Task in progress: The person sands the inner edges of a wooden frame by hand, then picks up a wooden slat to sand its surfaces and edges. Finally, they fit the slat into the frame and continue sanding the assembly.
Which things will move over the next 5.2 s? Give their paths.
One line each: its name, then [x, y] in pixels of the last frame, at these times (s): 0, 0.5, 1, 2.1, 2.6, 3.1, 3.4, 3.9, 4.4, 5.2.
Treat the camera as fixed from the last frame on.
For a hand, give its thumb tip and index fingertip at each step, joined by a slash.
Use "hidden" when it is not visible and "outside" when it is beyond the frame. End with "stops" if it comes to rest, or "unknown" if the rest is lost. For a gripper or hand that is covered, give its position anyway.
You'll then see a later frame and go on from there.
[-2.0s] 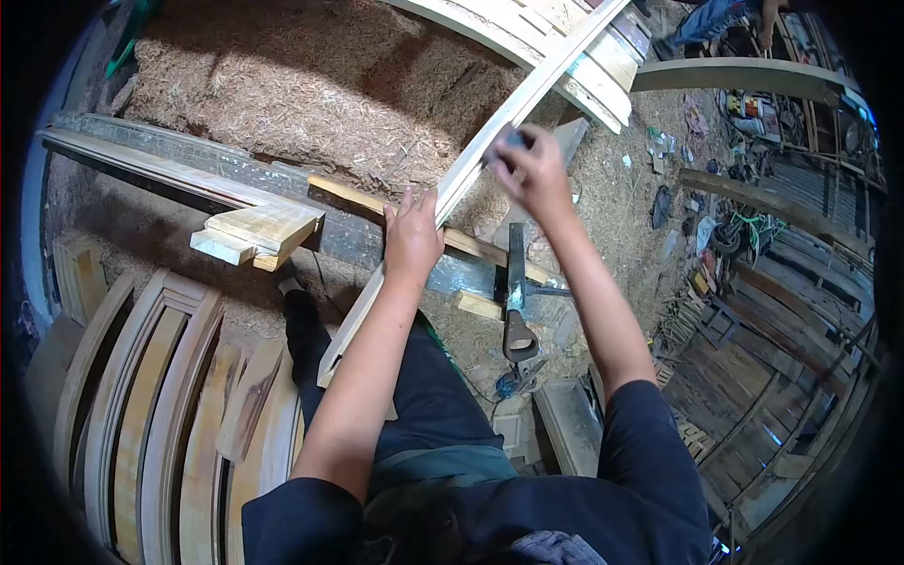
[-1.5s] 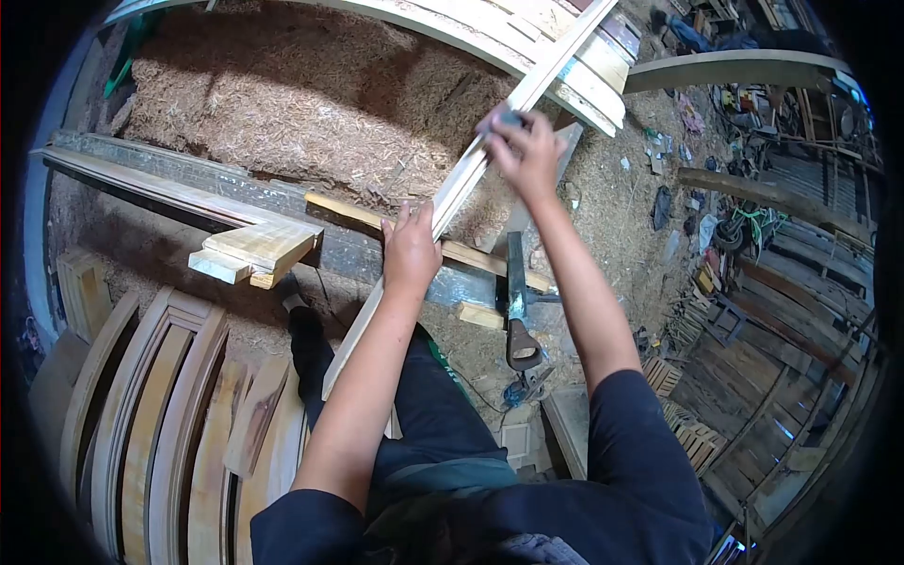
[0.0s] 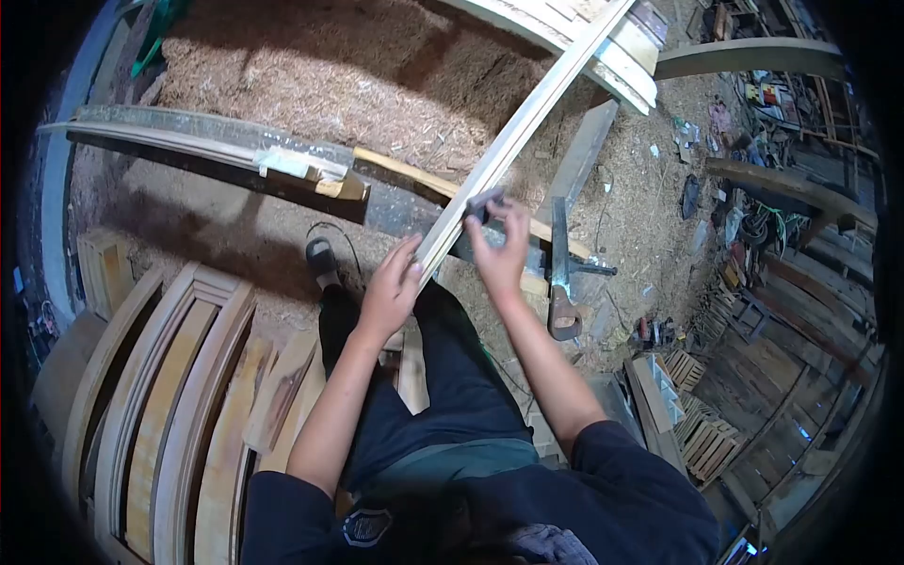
long grooved wooden slat: [508, 144] [494, 154] [472, 177] [563, 139] [561, 153] [592, 160] [470, 74] stops
dark sanding block: [484, 206] [471, 197] [416, 271] [537, 475] [528, 459] [545, 430] [583, 436] [642, 418] [717, 319] [725, 96]
left hand: [421, 270]/[418, 240] [387, 301]/[387, 283] [368, 309]/[379, 296] [425, 350]/[436, 302] [398, 350]/[413, 309] [443, 343]/[424, 310] [581, 345]/[570, 327] [659, 297]/[656, 291] [694, 230]/[685, 226] [689, 59]/[680, 55]
right hand: [470, 222]/[489, 211] [469, 220]/[470, 198] [415, 288]/[411, 267] [520, 478]/[552, 469] [527, 458]/[536, 453] [543, 427]/[544, 422] [586, 436]/[582, 428] [648, 407]/[646, 407] [723, 308]/[718, 308] [723, 94]/[716, 85]

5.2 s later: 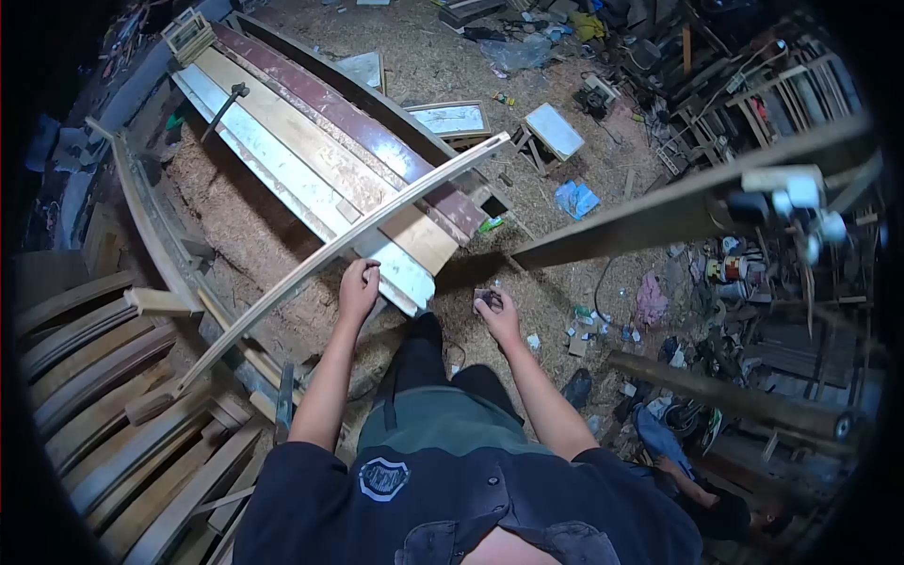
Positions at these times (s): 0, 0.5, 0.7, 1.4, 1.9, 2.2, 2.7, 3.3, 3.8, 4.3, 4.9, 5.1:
long grooved wooden slat: [328, 253] [355, 268] [356, 274] [358, 281] [359, 277] [359, 276] [359, 274] [363, 273] [361, 273] [363, 272] stops
dark sanding block: [490, 299] [475, 157] [451, 163] [464, 169] [452, 171] [439, 180] [466, 171] [500, 137] [487, 134] [478, 139] [480, 138] [450, 156]
left hand: [376, 269]/[375, 265] [390, 179]/[379, 177] [390, 181]/[384, 178] [389, 185]/[386, 185] [388, 183]/[386, 186] [389, 182]/[385, 184] [390, 180]/[386, 180] [390, 182]/[386, 184] stops
right hand: [476, 299]/[488, 286] [465, 166]/[473, 147] [443, 175]/[449, 153] [456, 178]/[464, 161] [447, 182]/[450, 166] [434, 191]/[437, 173] [459, 174]/[467, 160] [496, 142]/[501, 133] [476, 144]/[479, 135] [475, 145]/[474, 138] [474, 144]/[475, 137] [449, 161]/[448, 153]

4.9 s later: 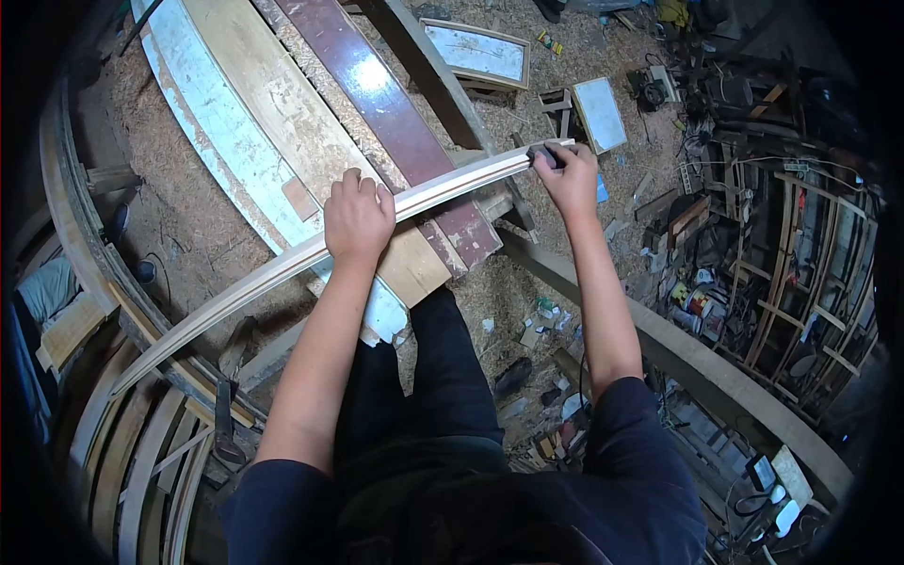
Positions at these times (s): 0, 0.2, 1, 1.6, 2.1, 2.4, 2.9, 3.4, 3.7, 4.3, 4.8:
long grooved wooden slat: [322, 244] [323, 245] [320, 245] [316, 246] [300, 259] [292, 261] [294, 262] [287, 268] [290, 266] [302, 254] [312, 241]
dark sanding block: [547, 155] [493, 175] [500, 188] [507, 174] [418, 204] [418, 209] [384, 238] [420, 221] [358, 259] [434, 205] [581, 157]
left hand: [377, 188]/[367, 189] [379, 189]/[367, 191] [382, 190]/[368, 191] [379, 187]/[369, 185] [326, 193]/[321, 185] [309, 192]/[313, 190] [302, 206]/[303, 188] [263, 216]/[268, 208] [238, 223]/[255, 208] [258, 218]/[270, 214] [271, 216]/[279, 218]
right hand: [533, 161]/[539, 148] [488, 183]/[491, 168] [490, 200]/[499, 182] [494, 182]/[505, 166] [404, 224]/[409, 201] [398, 224]/[411, 201] [363, 254]/[374, 233] [399, 235]/[411, 215] [338, 269]/[346, 247] [420, 218]/[427, 201] [565, 159]/[577, 149]

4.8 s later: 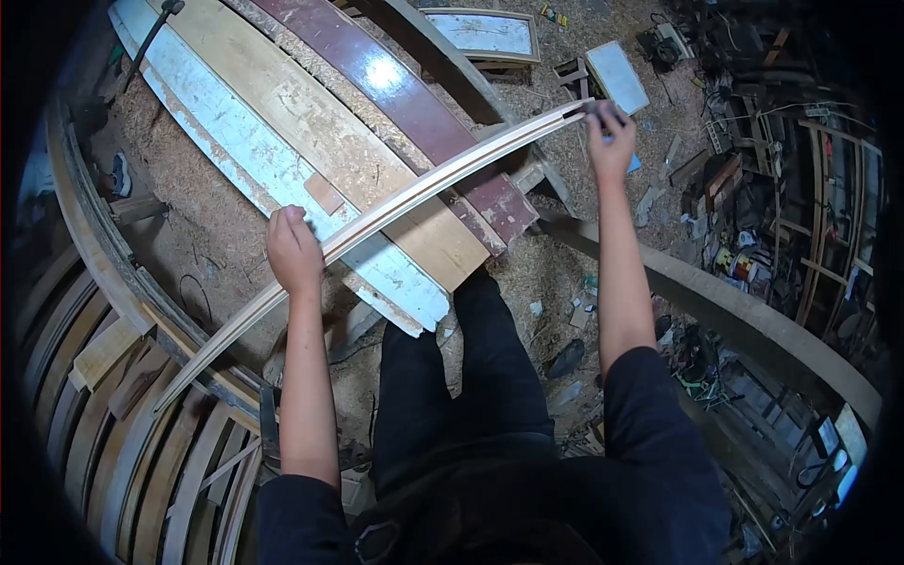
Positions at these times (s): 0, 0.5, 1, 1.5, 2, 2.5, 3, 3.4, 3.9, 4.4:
long grooved wooden slat: [345, 239] [314, 251] [249, 265] [249, 265] [249, 265] [249, 265] [249, 265] [249, 265] [272, 296] [277, 284]
dark sanding block: [605, 116] [544, 183] [409, 260] stops
left hand: [292, 210]/[302, 213] [289, 214]/[294, 210] [363, 423]/[367, 413] [423, 480]/[427, 473] [414, 509]/[420, 506] [323, 542]/[323, 537] [211, 527]/[209, 522] [160, 465]/[153, 458] [158, 411]/[152, 396] [170, 404]/[165, 395]
right hand: [588, 118]/[598, 107] [540, 178]/[550, 169] [402, 288]/[407, 266] [506, 363]/[507, 347] [373, 485]/[366, 478] [277, 518]/[271, 510] [217, 464]/[217, 452] [189, 430]/[195, 416] [173, 433]/[177, 423] [189, 441]/[193, 433]

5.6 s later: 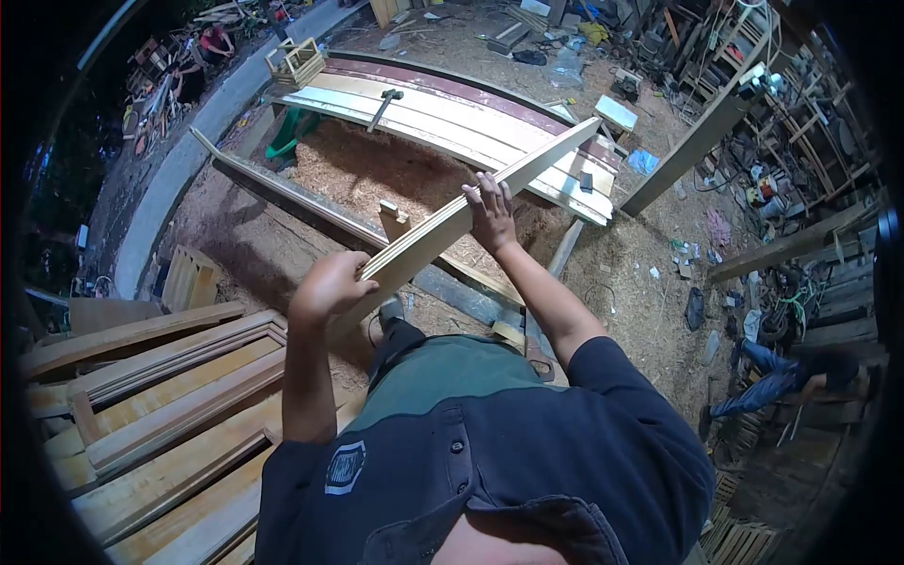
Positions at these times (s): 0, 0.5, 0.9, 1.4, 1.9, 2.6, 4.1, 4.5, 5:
long grooved wooden slat: [459, 216] [417, 203] [394, 177] [392, 181] [381, 179] [422, 181] [348, 161] [323, 164] [313, 155]
left hand: [374, 284]/[367, 272] [378, 225]/[367, 177] [343, 174]/[347, 134] [325, 181]/[328, 142] [295, 162]/[301, 134] [298, 175]/[301, 143] [246, 159]/[250, 143] [231, 157]/[233, 139] [230, 141]/[231, 128]
right hand: [471, 208]/[467, 183] [418, 182]/[400, 160] [382, 153]/[365, 125] [405, 143]/[397, 128] [388, 149]/[374, 124] [421, 161]/[414, 146] [286, 179]/[294, 171] [261, 176]/[269, 165] [258, 151]/[265, 140]

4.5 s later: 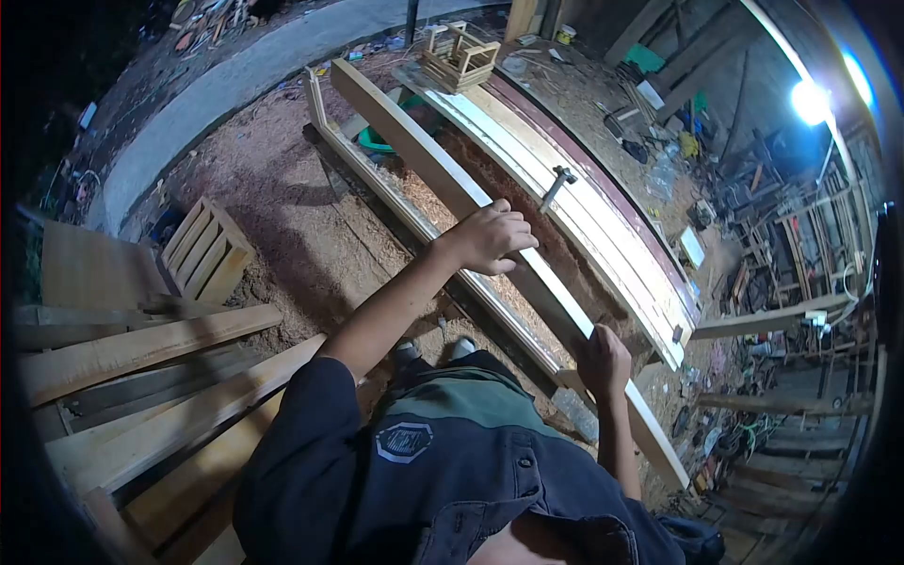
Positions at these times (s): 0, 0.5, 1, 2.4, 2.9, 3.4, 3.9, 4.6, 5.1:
long grooved wooden slat: [530, 264] [512, 223] [453, 162] [432, 152] [437, 156] [424, 146] [468, 171] [461, 188] [452, 198]
left hand: [510, 265]/[531, 245] [489, 216]/[504, 199] [434, 158]/[449, 144] [421, 151]/[433, 136] [420, 152]/[431, 139] [395, 128]/[402, 112] [391, 124]/[400, 110] [397, 139]/[404, 126] [393, 152]/[401, 137]
right hand: [575, 343]/[591, 336] [561, 288]/[575, 279] [502, 212]/[518, 206] [483, 201]/[496, 190] [484, 206]/[497, 193] [481, 209]/[494, 195] [493, 205]/[504, 192] [482, 219]/[488, 212] [474, 232]/[476, 225]

